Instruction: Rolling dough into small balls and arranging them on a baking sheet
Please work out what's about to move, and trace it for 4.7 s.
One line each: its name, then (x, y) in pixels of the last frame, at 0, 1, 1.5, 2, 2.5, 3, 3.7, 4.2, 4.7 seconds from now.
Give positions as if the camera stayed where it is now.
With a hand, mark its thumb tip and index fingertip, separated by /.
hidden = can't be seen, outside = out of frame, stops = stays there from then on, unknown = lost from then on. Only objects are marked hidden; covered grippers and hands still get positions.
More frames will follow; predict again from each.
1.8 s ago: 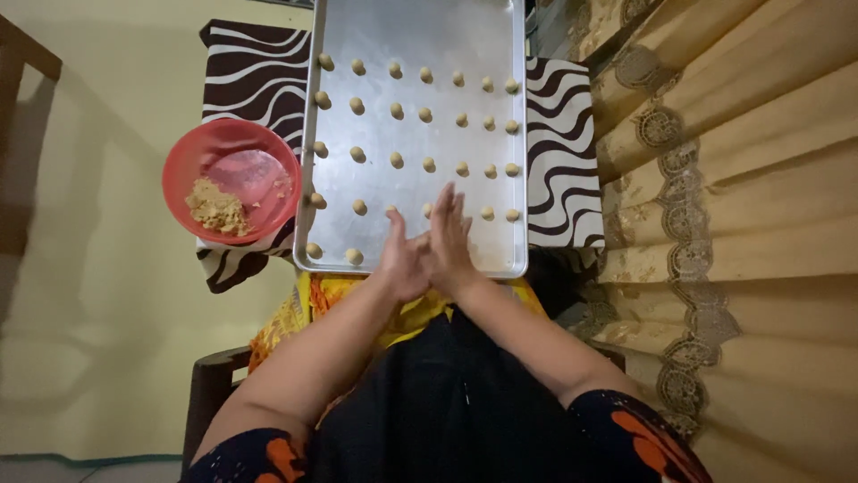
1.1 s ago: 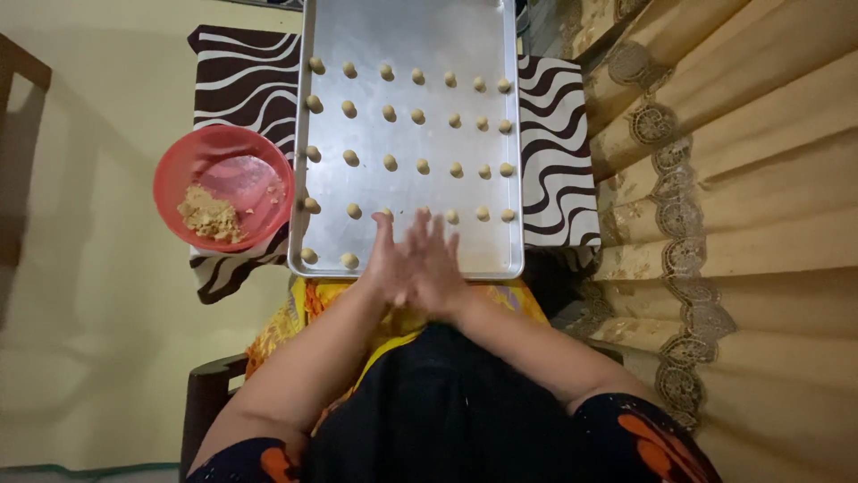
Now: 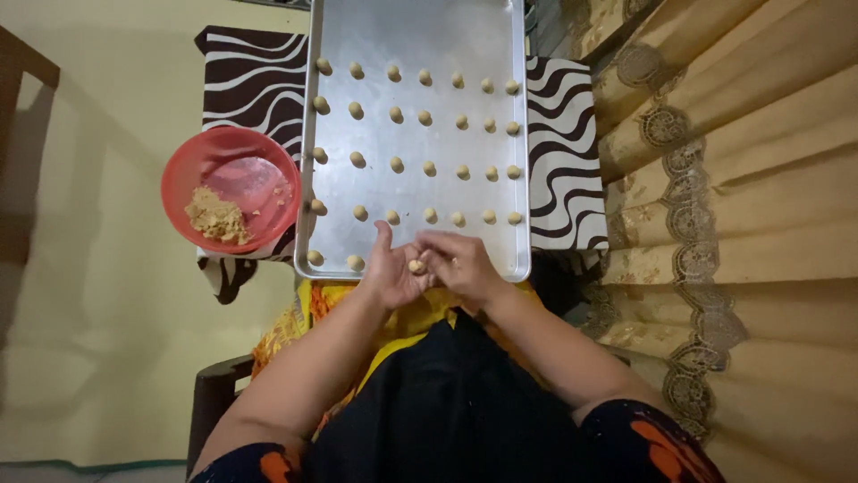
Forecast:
small dough ball: hidden hidden (474, 248) (452, 257) (424, 269) hidden hidden hidden (392, 273)
left hand: (371, 224)/(429, 240) (352, 209)/(383, 216) (354, 216)/(380, 220) (360, 214)/(386, 219) (401, 218)/(432, 227) (384, 217)/(426, 215) (364, 243)/(394, 232) (365, 276)/(392, 242) (337, 217)/(407, 217)
right hand: (419, 259)/(413, 240) (460, 266)/(456, 256) (480, 257)/(471, 243) (474, 259)/(460, 251) (425, 268)/(418, 255) (387, 279)/(399, 213) (367, 299)/(391, 217) (363, 283)/(400, 211) (364, 302)/(397, 213)

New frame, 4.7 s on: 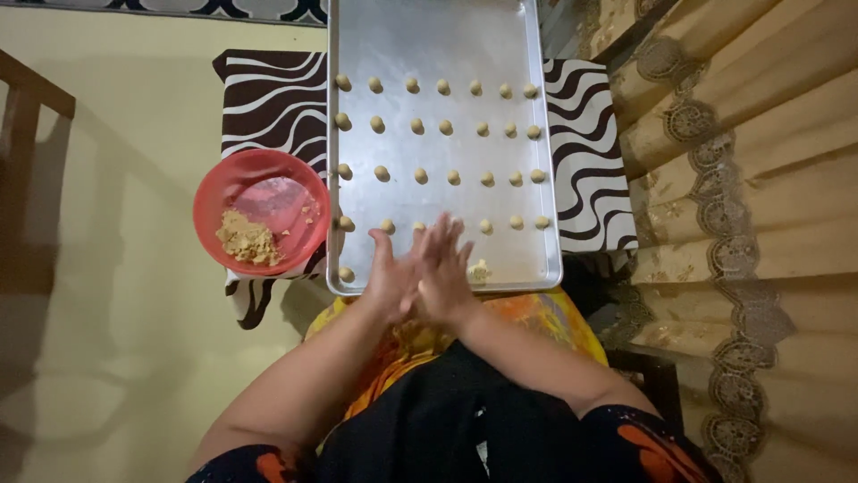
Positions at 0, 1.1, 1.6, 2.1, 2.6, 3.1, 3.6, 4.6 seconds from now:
left hand: (366, 233)/(433, 230) (399, 239)/(436, 241) (371, 237)/(436, 241) (382, 228)/(427, 235) (382, 225)/(453, 241) (392, 242)/(440, 249) (389, 233)/(449, 244) (386, 235)/(435, 227)
right hand: (398, 316)/(426, 227) (388, 303)/(422, 236) (386, 335)/(409, 249) (389, 297)/(429, 226) (397, 294)/(438, 216) (403, 256)/(450, 206) (406, 256)/(449, 209) (385, 326)/(414, 241)

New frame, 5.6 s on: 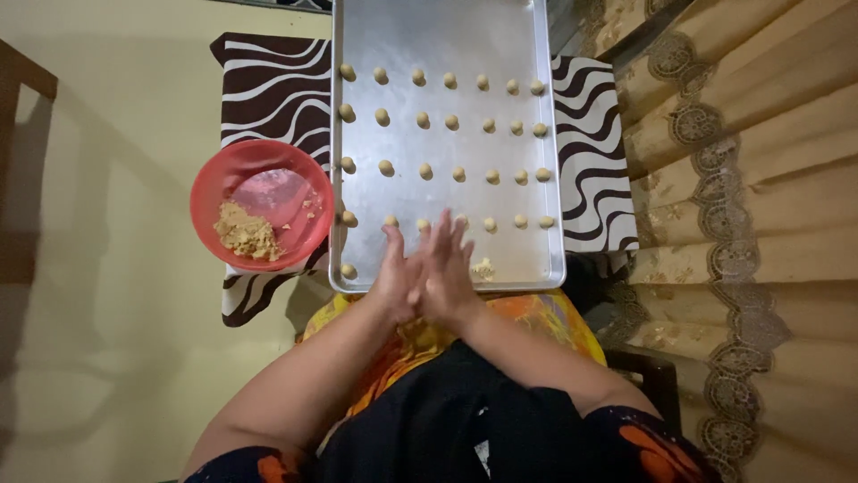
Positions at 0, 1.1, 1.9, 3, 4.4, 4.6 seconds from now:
left hand: (379, 223)/(443, 223) (399, 266)/(449, 253) (402, 234)/(425, 254) (388, 226)/(440, 230) (379, 224)/(446, 238) (394, 235)/(443, 236)
right hand: (405, 300)/(436, 218) (397, 268)/(439, 212) (402, 289)/(442, 209) (391, 325)/(420, 234) (399, 298)/(437, 219) (390, 305)/(426, 224)

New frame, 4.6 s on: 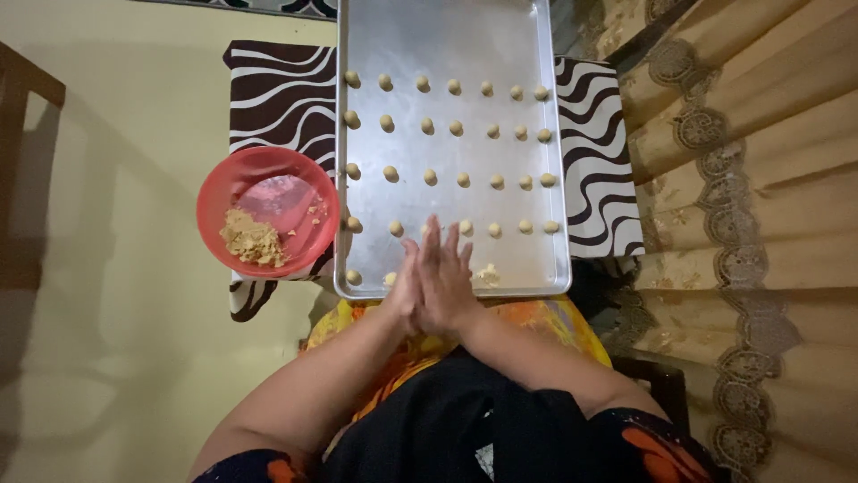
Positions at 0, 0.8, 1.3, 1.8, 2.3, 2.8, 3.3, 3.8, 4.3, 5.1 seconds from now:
left hand: (398, 239)/(447, 240) (393, 225)/(461, 237) (408, 248)/(449, 264) (407, 241)/(457, 249) (403, 239)/(444, 255) (395, 232)/(449, 234) (376, 231)/(436, 239) (394, 227)/(450, 241) (390, 232)/(454, 242) (390, 227)/(457, 234)
right hand: (394, 309)/(430, 229) (409, 284)/(438, 218) (410, 292)/(446, 216) (410, 291)/(444, 215) (393, 292)/(426, 226) (401, 311)/(426, 227) (421, 295)/(418, 282) (435, 270)/(443, 243) (397, 292)/(437, 219) (398, 303)/(437, 226)

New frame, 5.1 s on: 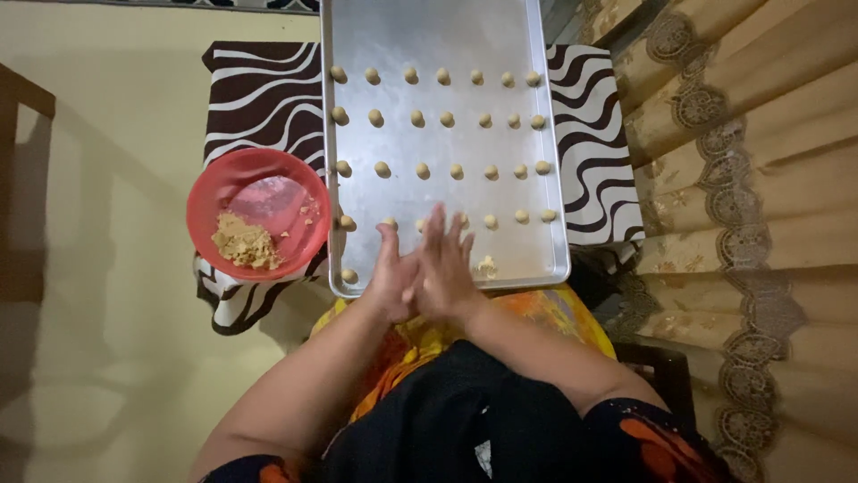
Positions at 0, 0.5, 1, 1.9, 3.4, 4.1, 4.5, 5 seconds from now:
left hand: (375, 222)/(446, 225) (382, 226)/(442, 229) (390, 232)/(447, 233) (388, 260)/(424, 227) (380, 227)/(438, 230) (391, 242)/(439, 248) (387, 226)/(455, 246) (368, 228)/(429, 235)
right hand: (390, 298)/(424, 218) (399, 278)/(435, 208) (397, 295)/(432, 214) (399, 296)/(430, 215) (389, 312)/(414, 234) (399, 285)/(424, 219) (400, 284)/(430, 213) (421, 296)/(412, 272)

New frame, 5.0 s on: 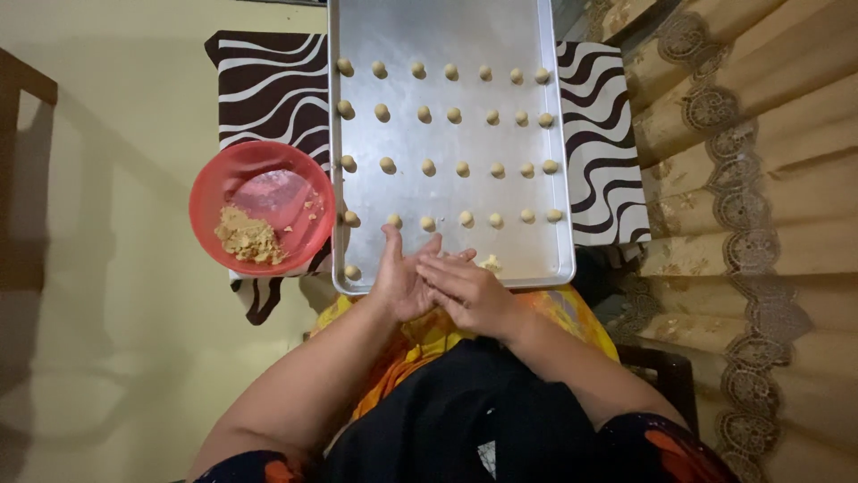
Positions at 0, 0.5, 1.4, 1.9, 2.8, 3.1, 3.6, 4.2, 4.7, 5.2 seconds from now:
small dough ball: hidden (436, 280) (440, 286) (490, 275) (549, 262) stops
crumbly dough lump: (491, 264) (491, 264) (491, 264) (491, 264) (491, 264) (491, 264) (488, 267) (468, 258) (468, 255) (490, 250)
left hand: (375, 225)/(435, 234) (388, 222)/(442, 255) (384, 215)/(464, 226) (381, 227)/(449, 248) (369, 216)/(420, 222) (372, 217)/(413, 225) (387, 219)/(422, 231) (424, 234)/(424, 236) stops
right hand: (426, 295)/(418, 270) (422, 282)/(443, 218) (410, 301)/(442, 222) (415, 312)/(418, 254) (537, 265)/(543, 255) (527, 271)/(534, 257) (482, 276)/(485, 267) (470, 265)/(472, 255) (473, 261)/(477, 263) (488, 262)/(488, 249)

